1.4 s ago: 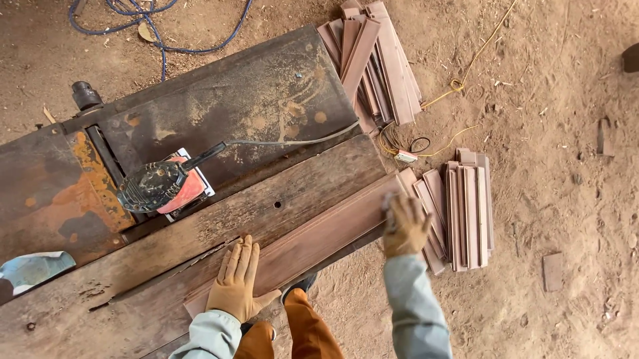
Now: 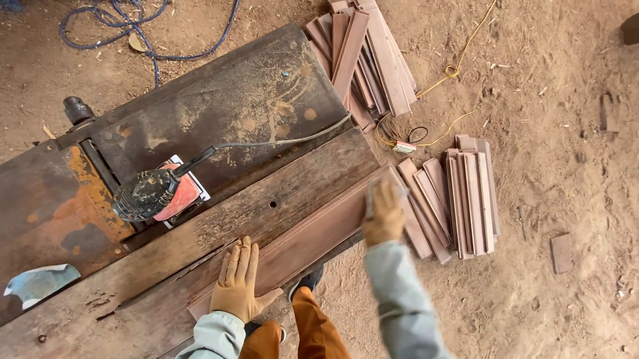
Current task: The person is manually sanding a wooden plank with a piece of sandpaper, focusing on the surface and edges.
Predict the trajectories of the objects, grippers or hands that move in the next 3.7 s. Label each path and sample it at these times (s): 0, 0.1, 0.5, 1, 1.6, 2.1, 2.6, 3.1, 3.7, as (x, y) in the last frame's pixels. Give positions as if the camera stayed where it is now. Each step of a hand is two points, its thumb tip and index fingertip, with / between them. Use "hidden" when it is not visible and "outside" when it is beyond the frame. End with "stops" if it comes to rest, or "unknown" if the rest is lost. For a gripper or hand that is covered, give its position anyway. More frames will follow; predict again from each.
small gray piece of sandpaper: (379, 197) (333, 237) (371, 213) (350, 231) (292, 263) (300, 241) (306, 265) (296, 262) (320, 237)
right hand: (379, 218)/(369, 200) (360, 252)/(336, 230) (363, 224)/(354, 201) (356, 234)/(346, 218) (306, 268)/(293, 256) (299, 256)/(287, 234) (313, 266)/(297, 250) (302, 252)/(300, 245) (317, 238)/(304, 225)

